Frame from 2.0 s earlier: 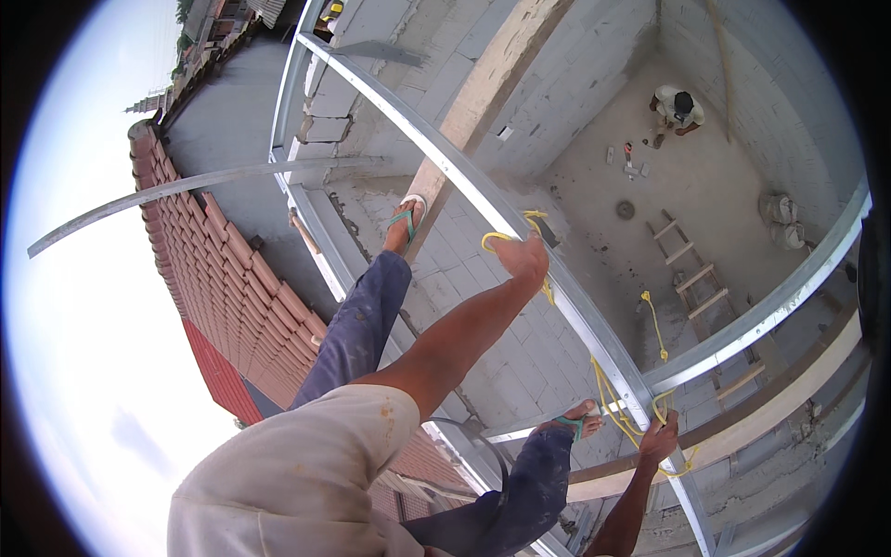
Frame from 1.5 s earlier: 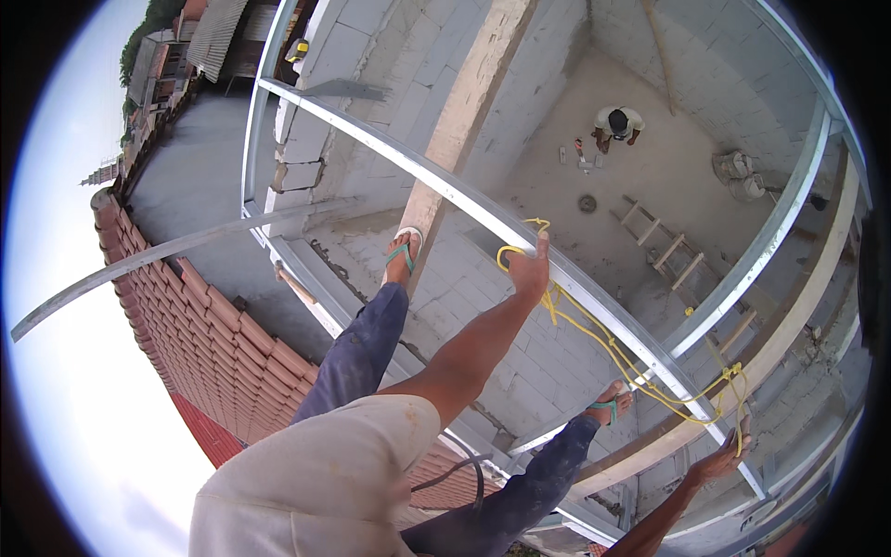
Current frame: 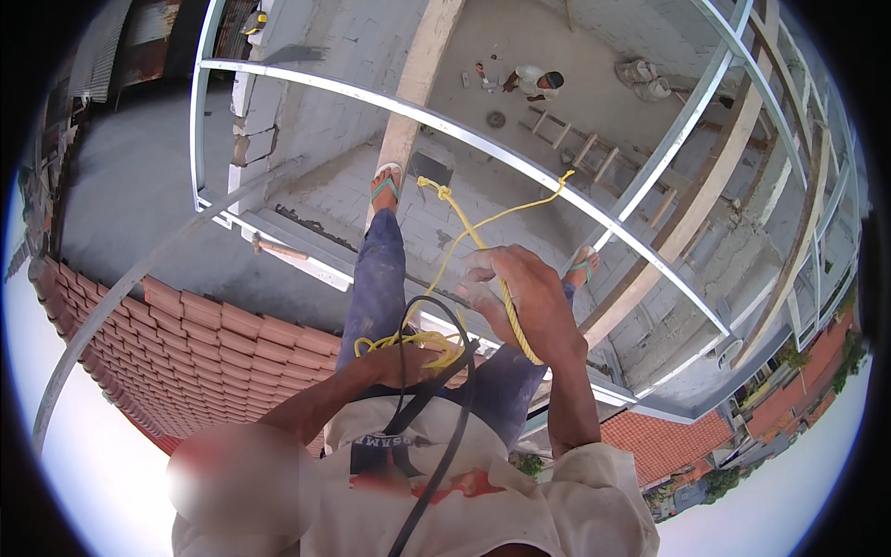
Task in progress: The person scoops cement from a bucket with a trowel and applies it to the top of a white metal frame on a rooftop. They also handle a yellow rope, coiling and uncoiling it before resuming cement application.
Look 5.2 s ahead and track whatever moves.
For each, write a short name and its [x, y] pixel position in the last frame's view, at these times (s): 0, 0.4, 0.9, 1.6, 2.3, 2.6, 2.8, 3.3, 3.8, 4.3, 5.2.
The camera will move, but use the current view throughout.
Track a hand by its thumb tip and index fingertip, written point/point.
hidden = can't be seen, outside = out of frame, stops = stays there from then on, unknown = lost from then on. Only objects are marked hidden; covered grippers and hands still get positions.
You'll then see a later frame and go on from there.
yellow rope: [439, 334] [445, 337] [446, 288] [442, 267] [451, 245] [446, 266] [450, 284] [444, 279] [445, 277] [429, 273] [457, 246]
left hand: [436, 378]/[435, 365] [431, 368]/[431, 360] [444, 319]/[439, 323] [430, 227]/[433, 233] [420, 253]/[419, 264] [426, 279]/[425, 292] [428, 289]/[428, 298] [424, 307]/[428, 313] [430, 303]/[430, 309] [422, 299]/[418, 300] [446, 226]/[450, 240]
right hand: [475, 284]/[482, 249] [495, 240]/[509, 225] [456, 267]/[451, 266] [470, 240]/[466, 247] [475, 251]/[472, 257] [464, 242]/[463, 245] [464, 245]/[465, 247] [461, 249]/[464, 246] [470, 246]/[473, 239] [479, 284]/[482, 270] [408, 342]/[405, 334]

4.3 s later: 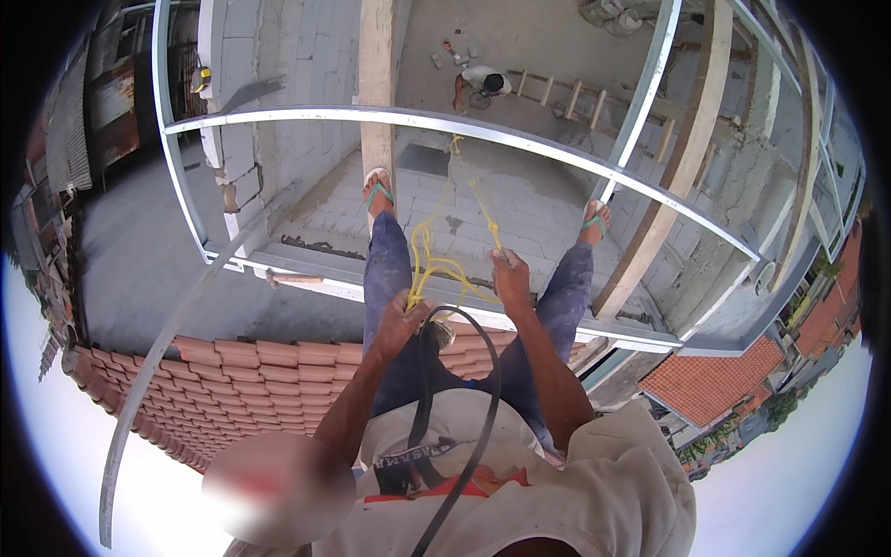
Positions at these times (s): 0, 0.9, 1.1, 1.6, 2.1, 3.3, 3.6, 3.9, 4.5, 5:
yellow rope: [434, 272] [453, 239] [442, 257] [454, 288] [435, 331] [445, 300] [451, 286] [451, 283] [451, 274] [456, 268]
left hand: [429, 301]/[427, 302] [436, 223]/[444, 235] [430, 236]/[436, 250] [453, 325]/[451, 325] [419, 328]/[414, 314] [432, 264]/[443, 285] [425, 276]/[440, 307] [428, 283]/[440, 313] [420, 275]/[437, 300] [445, 293]/[442, 292]
right hand: [490, 268]/[490, 253] [427, 346]/[423, 337] [437, 344]/[430, 333] [474, 225]/[473, 218] [459, 296]/[458, 284] [461, 308]/[463, 291] [476, 255]/[474, 246] [478, 242]/[474, 244] [477, 250]/[477, 239] [478, 250]/[478, 242]

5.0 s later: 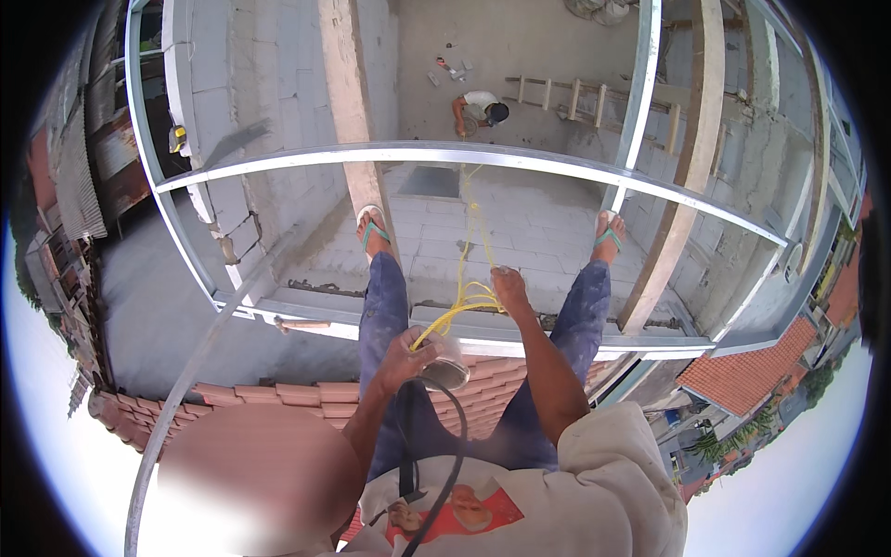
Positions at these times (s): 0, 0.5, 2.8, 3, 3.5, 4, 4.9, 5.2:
yellow rope: [457, 309] [464, 324] [463, 408] [344, 456] [304, 434] [530, 525] [444, 350] [395, 418]
round bucket of cement: [469, 127] [469, 127] [432, 205] [428, 260] [403, 262] [398, 257] [423, 251] [402, 278]
left hand: [439, 345]/[437, 343] [455, 277]/[460, 296] [466, 399]/[464, 395] [316, 508]/[321, 500] [169, 435]/[191, 439] [504, 365]/[506, 350] [458, 438]/[467, 413] [321, 467]/[350, 436]
right hand: [483, 283]/[483, 273] [463, 382]/[464, 382] outside [494, 299]/[508, 298] [516, 397]/[520, 418] unknown

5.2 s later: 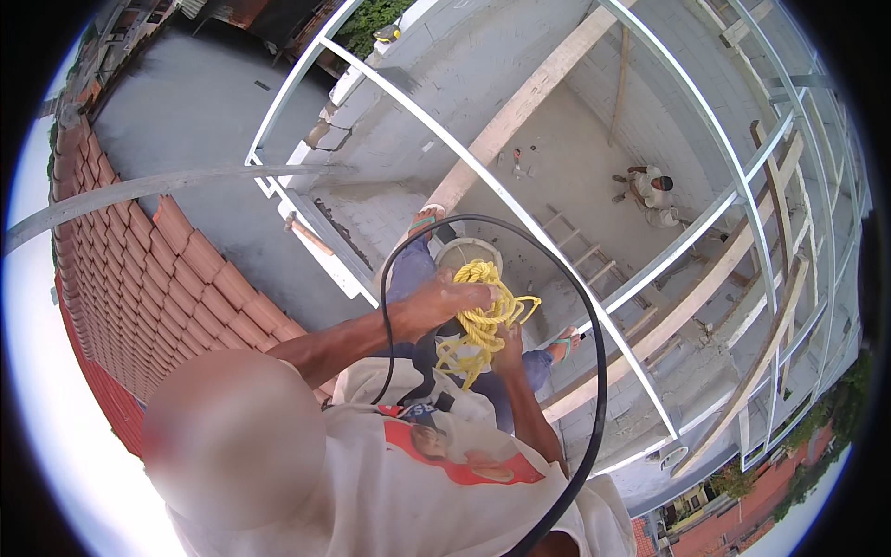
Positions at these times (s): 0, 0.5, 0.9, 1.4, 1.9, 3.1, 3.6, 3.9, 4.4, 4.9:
yellow rope: [480, 317] [409, 223] [510, 105] [519, 67] [497, 72] [475, 95] [480, 121] [489, 137] [517, 113] [589, 193]
round bucket of cement: [468, 262] [496, 194] [522, 132] [499, 107] [491, 121] [495, 128] [493, 132] [492, 125] stops
left hand: [495, 294]/[498, 296] [288, 126]/[288, 196] [443, 62]/[456, 80] [484, 6]/[482, 29] [449, 7]/[446, 20] [437, 63]/[440, 81] [442, 107]/[446, 122] [456, 140]/[458, 151] [486, 134]/[486, 138] [559, 160]/[560, 169]
right hand: [490, 319]/[483, 319] [481, 225]/[516, 263] [526, 61]/[545, 78] [515, 38]/[528, 52] [484, 39]/[501, 51] [478, 67]/[499, 80] [478, 105]/[500, 101] [483, 132]/[501, 121] [531, 108]/[545, 111] [700, 249]/[681, 253]

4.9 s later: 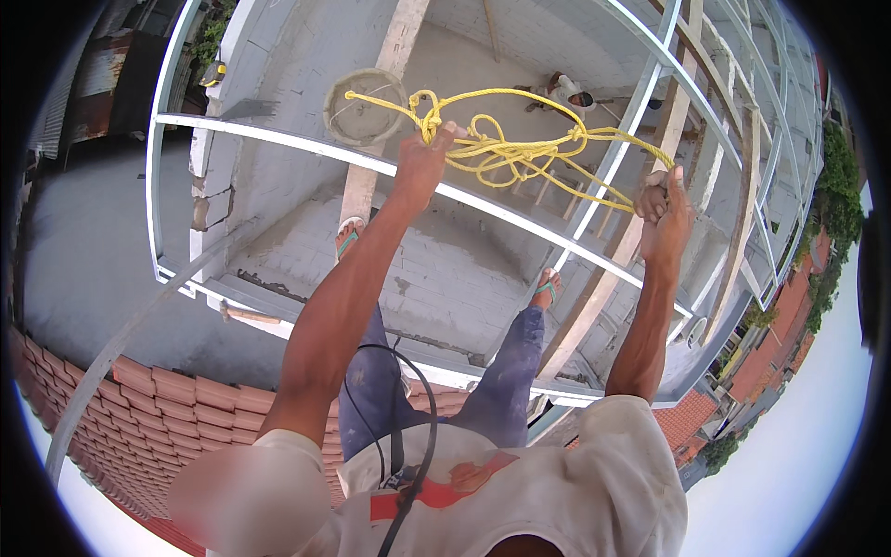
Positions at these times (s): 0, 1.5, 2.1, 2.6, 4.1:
yellow rope: [508, 146] [571, 354] [562, 345] [519, 217] [519, 217]
left hand: [455, 127]/[460, 136] [549, 395]/[570, 377] [454, 305]/[456, 293] [403, 281]/[401, 275] [289, 172]/[288, 180]
right hand: [674, 171]/[650, 181] [591, 409]/[590, 409] [571, 367]/[570, 369] [563, 281]/[578, 272] [409, 188]/[412, 166]

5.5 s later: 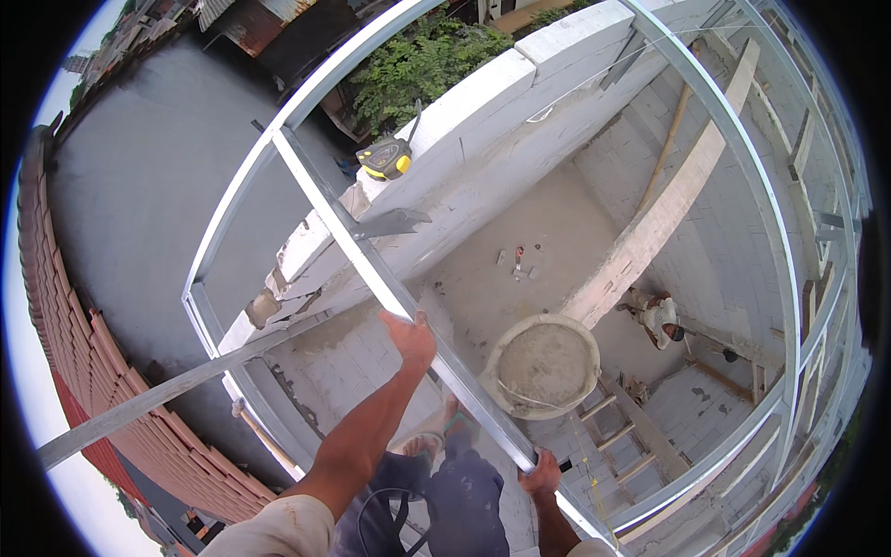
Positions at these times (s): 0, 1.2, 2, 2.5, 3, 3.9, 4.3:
wooden-handled trowel: outside outside outside [347, 556] outside [274, 431] [412, 364]
left hand: [420, 313]/[396, 305] [447, 287]/[416, 281] [302, 417]/[289, 408] [353, 547]/[342, 550] outside [312, 439]/[288, 440] [430, 421]/[442, 423]
right hand: [521, 465]/[537, 449] [545, 447]/[555, 436] [410, 245]/[431, 227] [411, 235]/[431, 212] [414, 245]/[434, 220] [375, 278]/[411, 256] [428, 365]/[413, 368]

